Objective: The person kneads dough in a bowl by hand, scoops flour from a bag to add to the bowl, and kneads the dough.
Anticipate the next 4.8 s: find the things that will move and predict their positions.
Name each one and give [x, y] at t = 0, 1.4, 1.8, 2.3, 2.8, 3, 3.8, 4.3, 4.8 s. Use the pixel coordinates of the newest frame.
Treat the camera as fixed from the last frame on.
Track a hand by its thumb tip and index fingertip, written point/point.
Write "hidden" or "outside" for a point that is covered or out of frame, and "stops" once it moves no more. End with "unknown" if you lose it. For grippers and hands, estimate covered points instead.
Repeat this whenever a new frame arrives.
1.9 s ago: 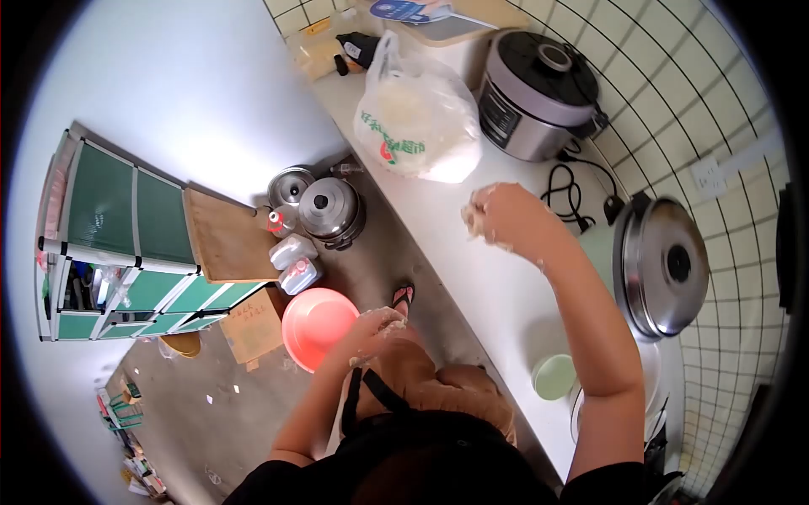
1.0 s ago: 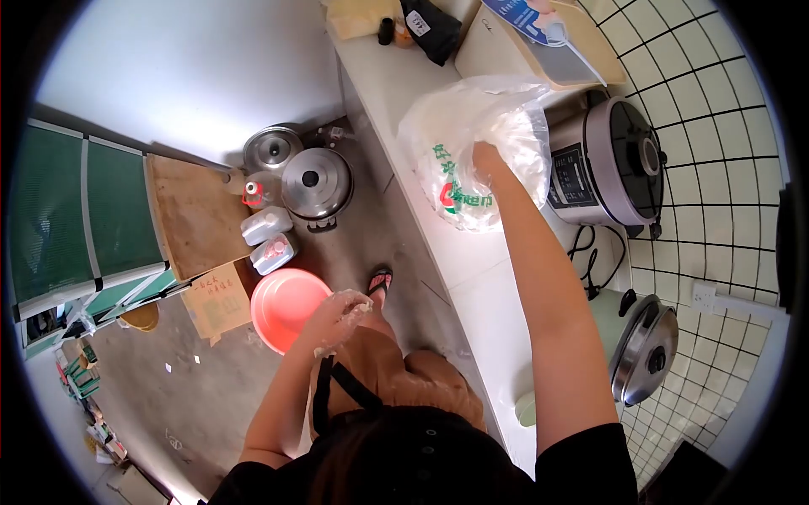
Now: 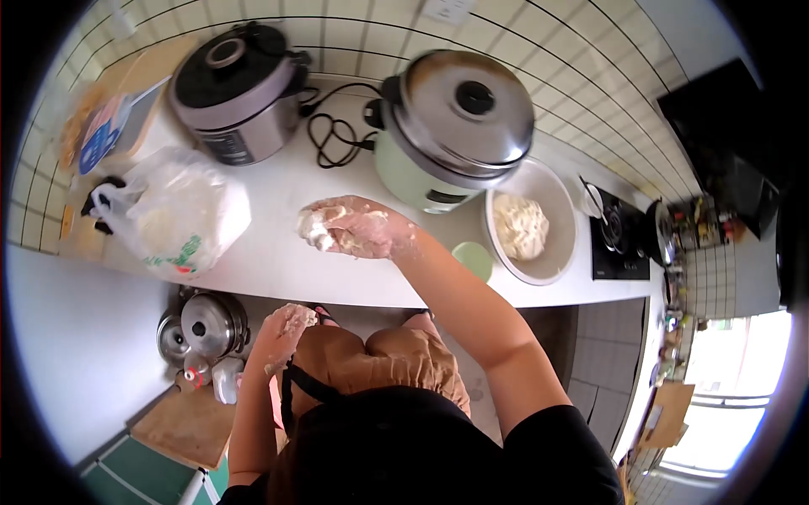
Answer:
lump of white dough: [520, 226] [520, 226] [520, 226] [520, 226] [524, 232] [516, 225] [518, 222] [510, 228] [523, 244]
left hand: [304, 316]/[307, 318] [487, 269]/[484, 270] [483, 267]/[482, 268] [506, 251]/[506, 240] [530, 213]/[527, 195] [522, 205]/[522, 194] [522, 184]/[508, 194] [530, 181]/[519, 183] [522, 225]/[508, 219]
right hand: [323, 224]/[302, 222] [586, 214]/[582, 203] [578, 199]/[570, 180] [581, 213]/[573, 194] [537, 220]/[542, 205] [529, 209]/[529, 199] [541, 197]/[534, 192] [520, 217]/[518, 201] [543, 267]/[541, 260]

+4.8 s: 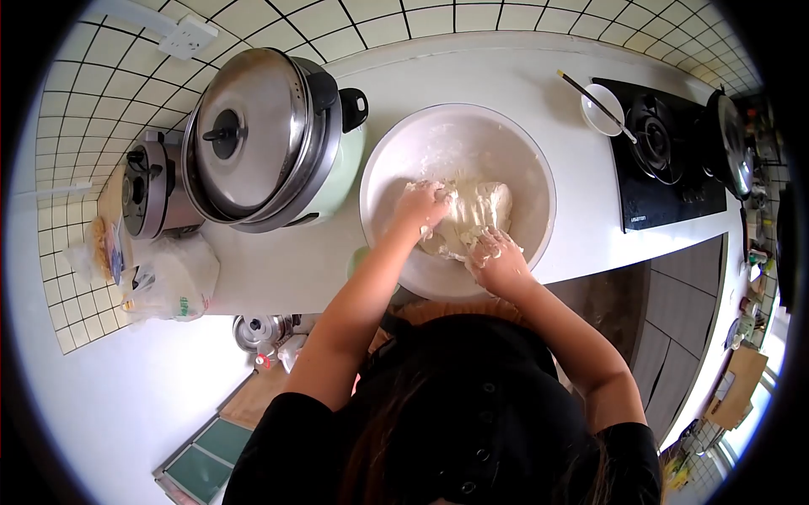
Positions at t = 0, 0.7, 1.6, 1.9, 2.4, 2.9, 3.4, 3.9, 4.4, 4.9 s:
lump of white dough: [465, 217] [464, 223] [462, 222] [464, 236] [465, 239] [470, 233] [486, 220] [475, 197] [472, 198] [463, 202]
left hand: [447, 197]/[436, 188] [427, 216]/[416, 209] [443, 220]/[412, 210] [447, 242]/[422, 225] [449, 248]/[429, 221] [456, 243]/[438, 211] [473, 219]/[460, 187] [472, 165]/[461, 157] [447, 210]/[438, 201] [387, 185]/[398, 176]
right hand: [474, 260]/[473, 248] [478, 203]/[498, 183] [476, 212]/[492, 195] [482, 233]/[496, 213] [488, 242]/[494, 223] [489, 234]/[497, 211] [503, 207]/[511, 196] [494, 199]/[506, 183] [539, 202]/[539, 167] [464, 180]/[466, 152]

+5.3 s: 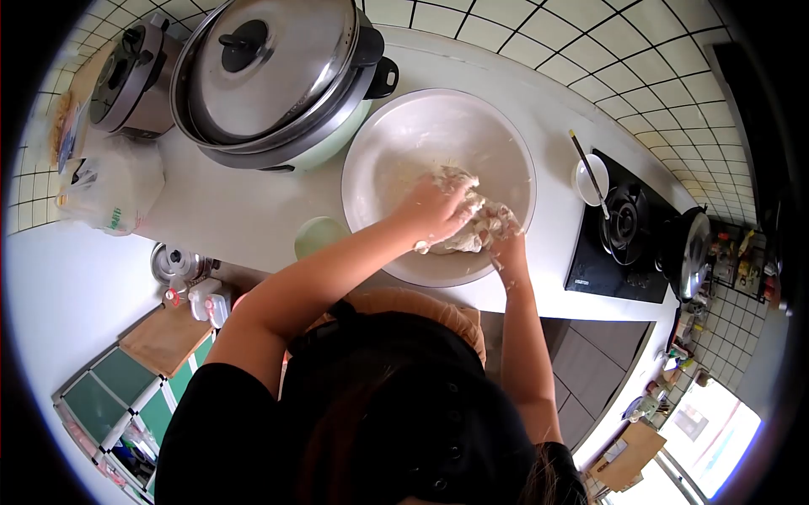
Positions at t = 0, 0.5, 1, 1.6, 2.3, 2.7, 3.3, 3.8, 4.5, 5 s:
lump of white dough: [460, 218] [448, 199] [448, 180] [450, 194] [461, 211] [456, 242] [438, 234] [435, 233] [434, 248] [434, 242]
large white mixing bowl: [439, 187] [439, 187] [439, 187] [437, 188] [457, 214] [437, 223] stops
left hand: [466, 209]/[466, 185] [465, 217]/[473, 181] [450, 164]/[454, 137] [446, 142]/[449, 141] [427, 180]/[428, 177] [495, 198]/[492, 188] [443, 251]/[452, 224] [423, 220]/[410, 202] [435, 218]/[433, 201] [437, 243]/[445, 215]
right hand: [480, 229]/[485, 210] [446, 185]/[465, 157] [438, 142]/[446, 121] [455, 245]/[462, 244] [486, 197]/[506, 183] [443, 257]/[443, 247] [476, 227]/[477, 223] [473, 211]/[482, 215] [411, 289]/[416, 278] [463, 258]/[485, 237]

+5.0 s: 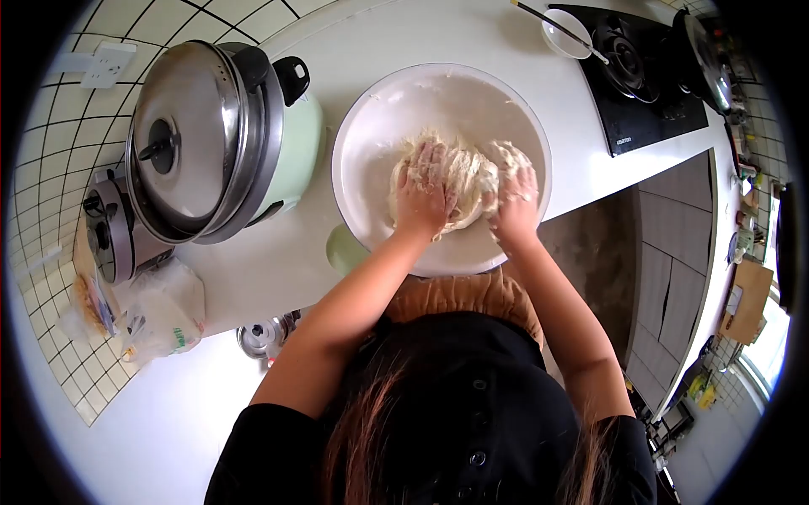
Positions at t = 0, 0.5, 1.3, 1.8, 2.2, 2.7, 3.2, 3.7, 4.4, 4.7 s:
lump of white dough: [447, 186] [445, 152] [444, 164] [445, 129] [431, 132] [447, 166] [451, 175] [433, 159] [437, 150] [427, 157]
large white mixing bowl: [442, 170] [442, 170] [442, 165] [443, 132] [427, 148] stops
left hand: [453, 184]/[444, 153] [444, 131]/[433, 108] [394, 119]/[393, 114] [418, 169]/[411, 148] [396, 142]/[417, 150] [412, 162]/[393, 197] [470, 171]/[456, 134] [450, 156]/[440, 125] [432, 138]/[416, 116] [378, 105]/[366, 95]
right hand: [483, 184]/[492, 151] [452, 129]/[456, 111] [491, 172]/[500, 172] [458, 88]/[467, 76] [430, 136]/[426, 114] [469, 210]/[465, 206] [501, 232]/[495, 207] [439, 140]/[443, 109] [461, 90]/[448, 85] [411, 129]/[401, 116]

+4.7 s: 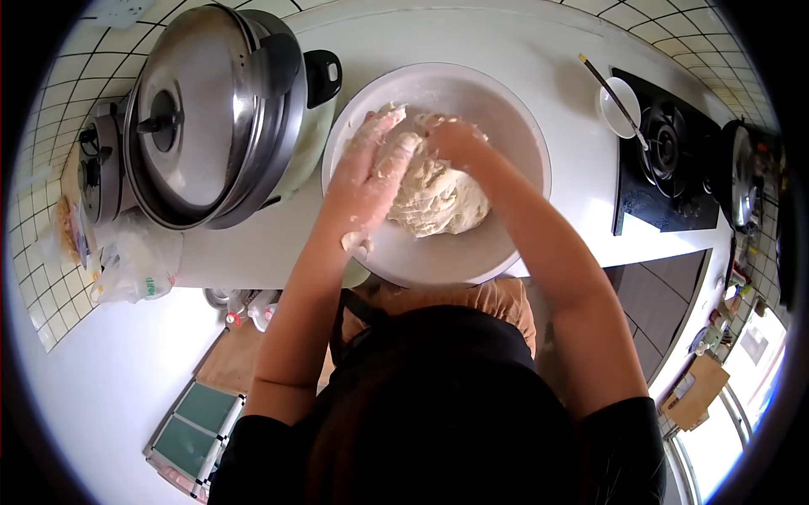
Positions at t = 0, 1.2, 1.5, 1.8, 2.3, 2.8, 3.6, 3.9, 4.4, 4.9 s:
lump of white dough: [437, 187] [437, 180] [436, 171] [439, 203] [436, 196] [436, 155] [438, 215] [440, 229] [441, 208] [438, 178]
left hand: [407, 146]/[398, 123] [433, 168]/[423, 146] [419, 133]/[413, 128] [418, 177]/[420, 171] [432, 193]/[427, 170] [421, 110]/[412, 110] [437, 281]/[427, 231] [398, 262]/[398, 224] [433, 207]/[428, 180] [424, 143]/[415, 134]
right hand: [430, 154]/[425, 137] [442, 159]/[443, 137] [438, 126]/[441, 118] [447, 195]/[455, 181] [442, 185]/[444, 178] [441, 107]/[441, 106] [460, 181]/[457, 168] [455, 230]/[458, 223] [449, 208]/[455, 182] [439, 135]/[438, 120]

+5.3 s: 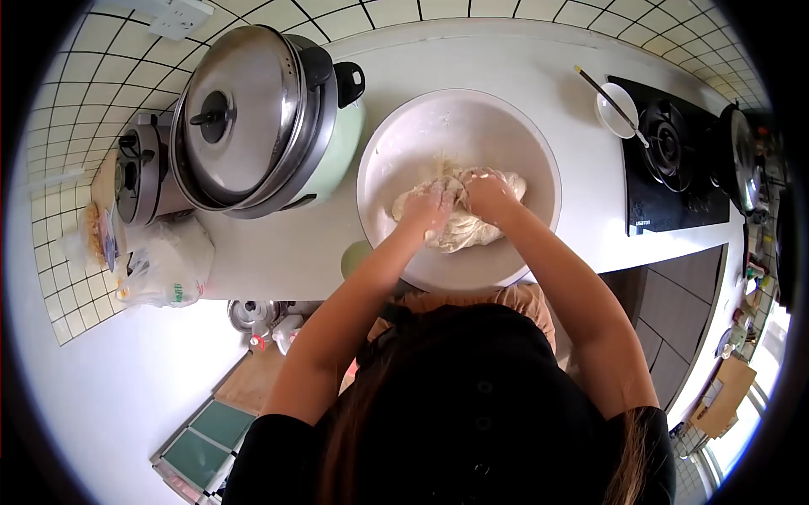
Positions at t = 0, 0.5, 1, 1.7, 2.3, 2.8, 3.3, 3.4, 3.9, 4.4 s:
lump of white dough: [459, 210] [465, 241] [452, 259] [446, 239] [456, 234] [458, 233] [460, 231] [461, 231] [462, 233] [451, 242]
left hand: [449, 196]/[440, 184] [445, 270]/[445, 247] [353, 302]/[384, 279] [187, 361]/[188, 358] [160, 275]/[160, 276] [182, 260]/[179, 261] [182, 270]/[181, 268] [175, 271]/[175, 267] [162, 315]/[158, 308] [201, 300]/[209, 291]
right hand: [467, 195]/[464, 182] [501, 271]/[490, 258] [490, 254]/[485, 238] [473, 230]/[482, 221] [470, 231]/[477, 226] [473, 229]/[481, 223] [475, 228]/[481, 223] [476, 228]/[481, 223] [476, 234]/[480, 220] [466, 247]/[475, 234]

